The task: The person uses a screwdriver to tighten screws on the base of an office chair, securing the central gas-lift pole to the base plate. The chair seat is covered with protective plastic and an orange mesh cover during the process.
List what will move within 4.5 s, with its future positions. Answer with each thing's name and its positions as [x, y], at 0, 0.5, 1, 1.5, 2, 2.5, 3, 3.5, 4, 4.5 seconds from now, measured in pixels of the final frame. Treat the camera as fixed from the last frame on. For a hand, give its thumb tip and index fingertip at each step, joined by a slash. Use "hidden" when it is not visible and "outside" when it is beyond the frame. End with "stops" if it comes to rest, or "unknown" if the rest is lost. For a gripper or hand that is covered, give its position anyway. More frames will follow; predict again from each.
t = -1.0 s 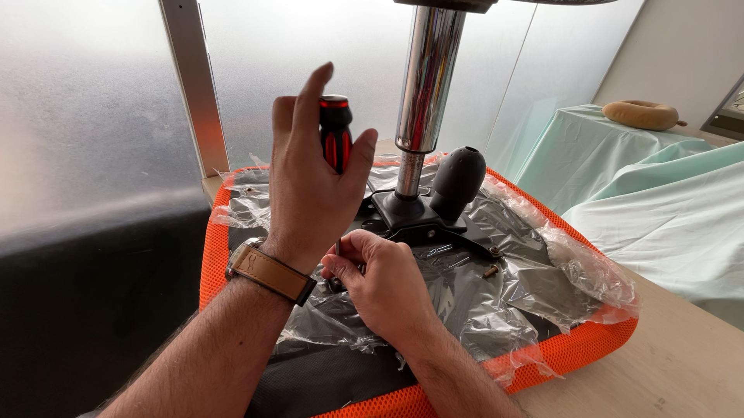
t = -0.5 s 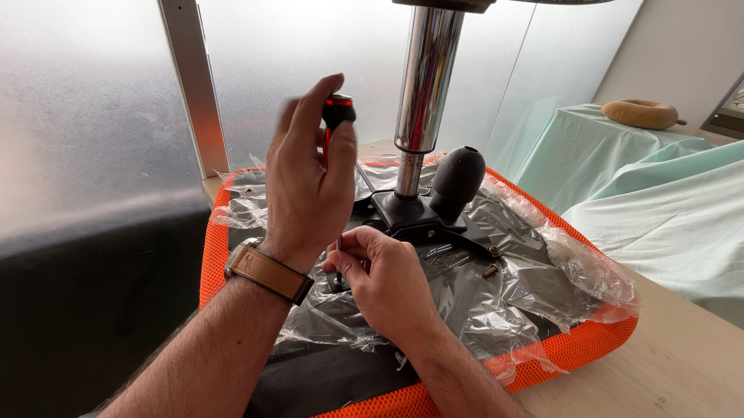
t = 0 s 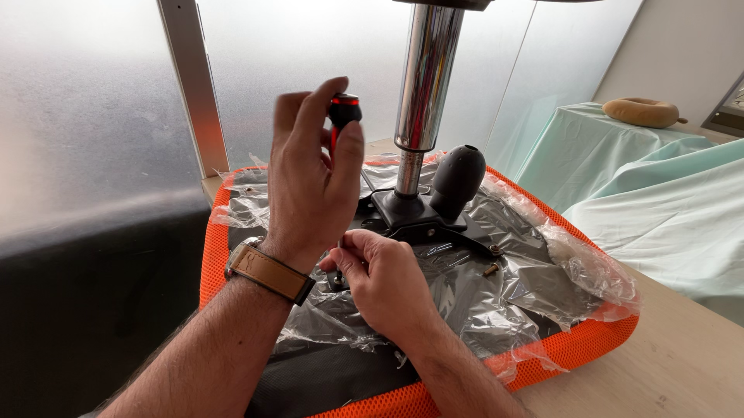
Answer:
red and black screwdriver: [337, 144] [334, 150] [392, 176] [333, 152] [331, 152] [341, 156] [341, 156] [354, 153] [353, 156] [343, 157]
left hand: [351, 129]/[336, 85] [353, 131]/[323, 76] [402, 157]/[346, 85] [354, 135]/[320, 80] [358, 139]/[318, 79] [371, 146]/[328, 75] [367, 152]/[326, 84] [371, 149]/[344, 72] [372, 153]/[350, 99] [361, 158]/[335, 83]
right hand: [331, 249]/[326, 249] [335, 254]/[328, 247] [330, 257]/[347, 260] [321, 262]/[335, 262] [329, 258]/[326, 257] [325, 262]/[335, 256] [332, 255]/[324, 251] [332, 264]/[334, 256] [328, 267]/[338, 260] [352, 277]/[352, 244]

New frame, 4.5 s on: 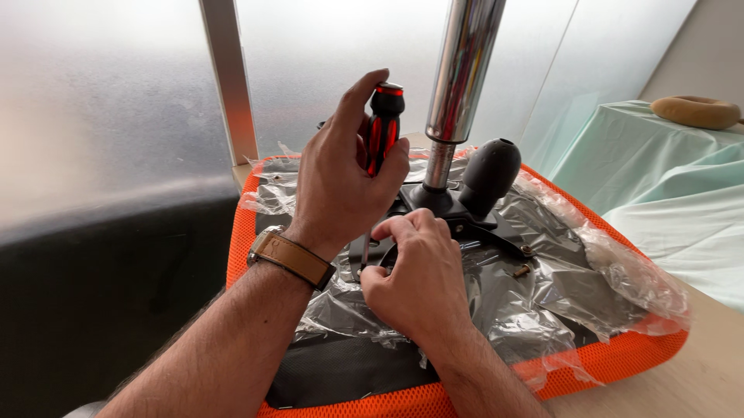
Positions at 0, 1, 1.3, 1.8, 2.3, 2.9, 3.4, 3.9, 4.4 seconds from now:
red and black screwdriver: [381, 146] [368, 148] [361, 134] [389, 149] [387, 136] [384, 133] [380, 142] [369, 135] [368, 128]
left hand: [399, 147]/[378, 71] [388, 149]/[363, 75] [374, 138]/[365, 65] [382, 133]/[389, 69] [407, 136]/[392, 71] [399, 127]/[395, 71] [375, 134]/[375, 85] [381, 133]/[382, 82] [388, 115]/[381, 77]
right hand: [382, 267]/[383, 234] [365, 274]/[368, 264] [364, 244]/[363, 224] [366, 250]/[369, 236] [354, 246]/[366, 242] [354, 245]/[367, 248] [346, 244]/[360, 247] [354, 244]/[356, 237] [351, 246]/[358, 237]

